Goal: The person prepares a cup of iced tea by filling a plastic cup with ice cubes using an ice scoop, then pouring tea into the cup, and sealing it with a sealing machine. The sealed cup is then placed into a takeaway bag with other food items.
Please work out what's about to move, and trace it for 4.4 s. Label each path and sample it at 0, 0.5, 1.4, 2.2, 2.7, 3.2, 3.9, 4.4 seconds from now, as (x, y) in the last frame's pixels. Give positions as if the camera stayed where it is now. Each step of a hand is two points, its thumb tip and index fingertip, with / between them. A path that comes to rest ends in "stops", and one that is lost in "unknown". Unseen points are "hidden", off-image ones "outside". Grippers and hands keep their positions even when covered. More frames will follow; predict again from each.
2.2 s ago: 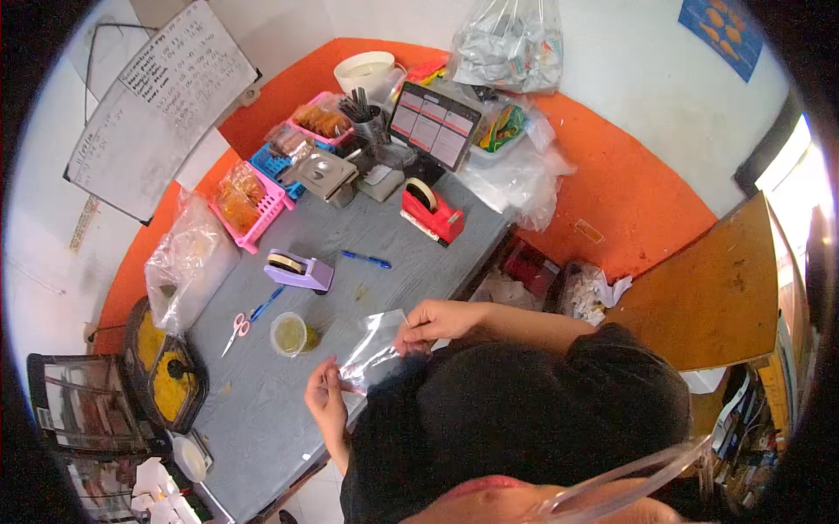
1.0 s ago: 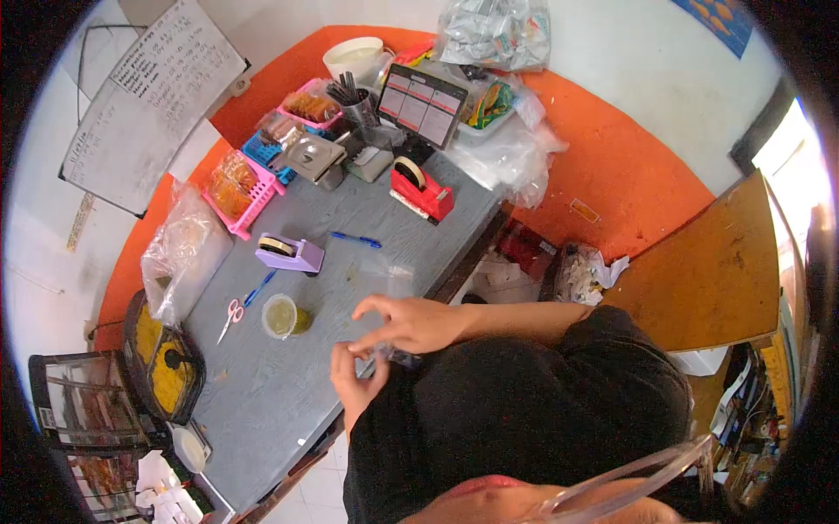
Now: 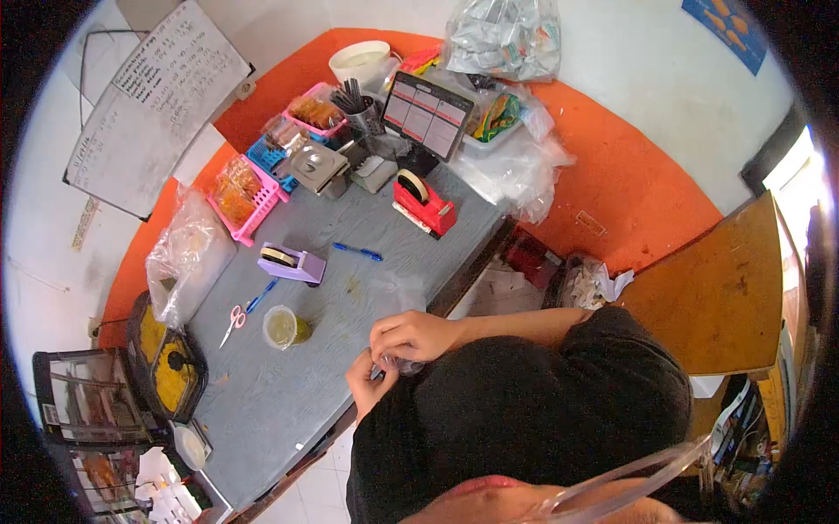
clear plastic bag: (397, 364) (382, 304) (387, 312) (397, 316) (364, 302) (360, 289) (384, 306) (394, 304)
left hand: (388, 356)/(382, 364) (356, 337)/(353, 345) (376, 311)/(355, 314) (388, 333)/(386, 314) (365, 305)/(344, 302) (341, 319)/(332, 309) (358, 307)/(354, 303) (366, 309)/(365, 313)
right hand: (389, 356)/(381, 358) (401, 272)/(391, 266) (388, 292)/(380, 282) (391, 290)/(384, 283) (378, 283)/(370, 281) (377, 255)/(369, 251) (382, 297)/(377, 287) (385, 298)/(385, 278)

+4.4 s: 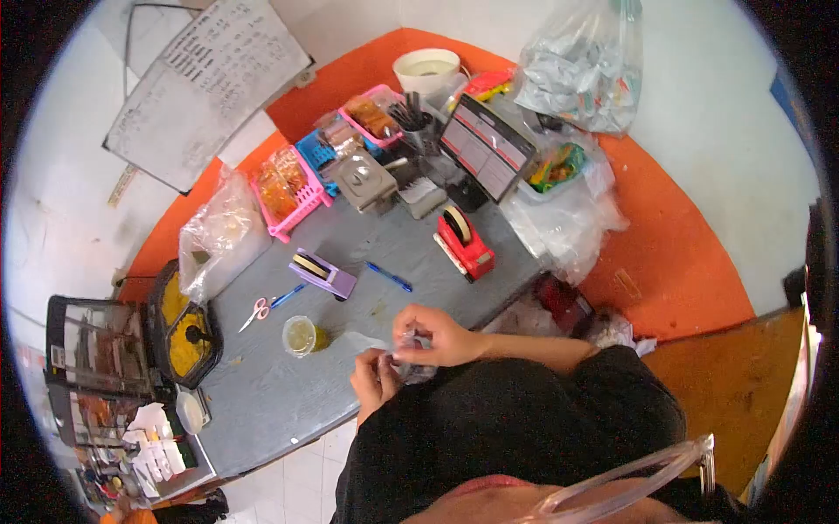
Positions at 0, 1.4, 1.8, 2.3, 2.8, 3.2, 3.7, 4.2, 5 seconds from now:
clear plastic bag: (409, 360) (396, 347) (368, 333) (370, 351) (364, 345) (360, 349) (339, 394) (357, 368) (334, 367)
sealed plastic cup of green tea: (304, 337) (304, 337) (304, 337) (304, 337) (304, 337) (304, 337) (304, 337) (315, 362) (338, 365)
left hand: (383, 355)/(381, 357) (386, 355)/(375, 362) (366, 352)/(354, 367) (350, 358)/(343, 365) (328, 362)/(329, 380) (338, 370)/(336, 381) (340, 409)/(334, 408) (327, 381)/(332, 381) (317, 387)/(316, 385)
right hand: (401, 356)/(404, 340) (405, 325)/(397, 313) (392, 326)/(384, 311) (392, 318)/(385, 309) (395, 313)/(388, 299) (377, 329)/(374, 318) (323, 379)/(299, 373) (303, 358)/(287, 337) (344, 344)/(352, 343)

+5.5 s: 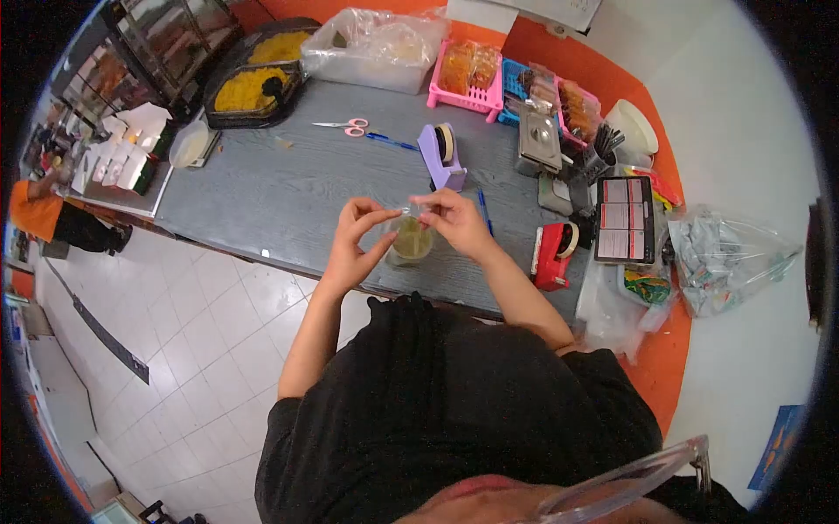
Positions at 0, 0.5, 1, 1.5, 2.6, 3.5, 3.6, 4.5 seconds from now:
clear plastic bag: (410, 236) (399, 256) (404, 257) (408, 260) (450, 239) hidden hidden hidden
sealed plastic cup of green tea: (412, 240) (400, 259) (403, 261) (408, 263) (454, 246) hidden hidden hidden
left hand: (389, 232)/(393, 211) (386, 243)/(390, 225) (392, 242)/(389, 233) (395, 237)/(395, 235) (394, 269)/(392, 262) (45, 377)/(41, 355) (39, 347)/(38, 327) (79, 184)/(82, 180)
right hand: (421, 221)/(413, 195) (388, 232)/(379, 217) (397, 224)/(392, 227) (395, 257)/(395, 257) (450, 259)/(447, 229) (168, 251)/(156, 232) (161, 236)/(151, 220) unknown

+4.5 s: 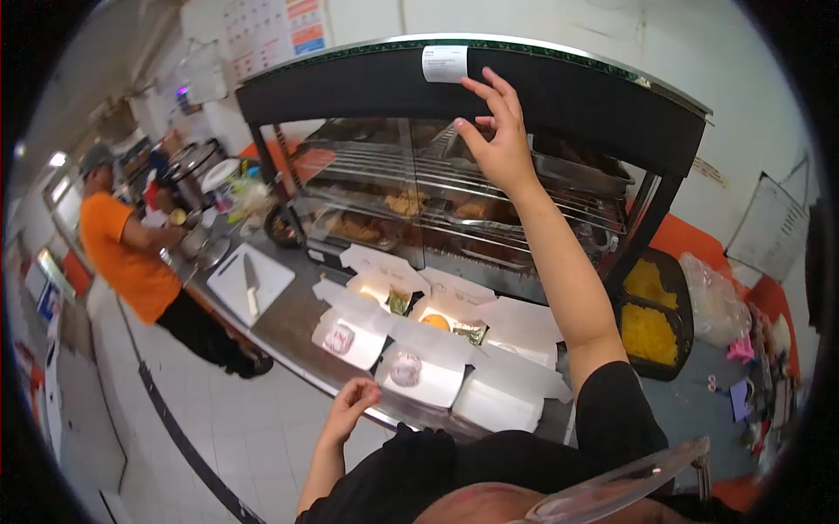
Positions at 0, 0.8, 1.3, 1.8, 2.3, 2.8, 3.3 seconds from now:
white paper receipt: (444, 63) (427, 63) (453, 307) hidden hidden hidden (529, 391)
left hand: (375, 398)/(376, 387) (369, 327)/(378, 312) (322, 278)/(323, 276) (341, 291)/(345, 288) (342, 295)/(347, 294) (346, 289)/(348, 296) (322, 310)/(321, 311)
right hand: (460, 122)/(465, 86) (448, 97)/(451, 71) (475, 303)/(469, 305) (442, 354)/(437, 344) (436, 362)/(439, 349) (463, 344)/(475, 345) (555, 386)/(552, 386)

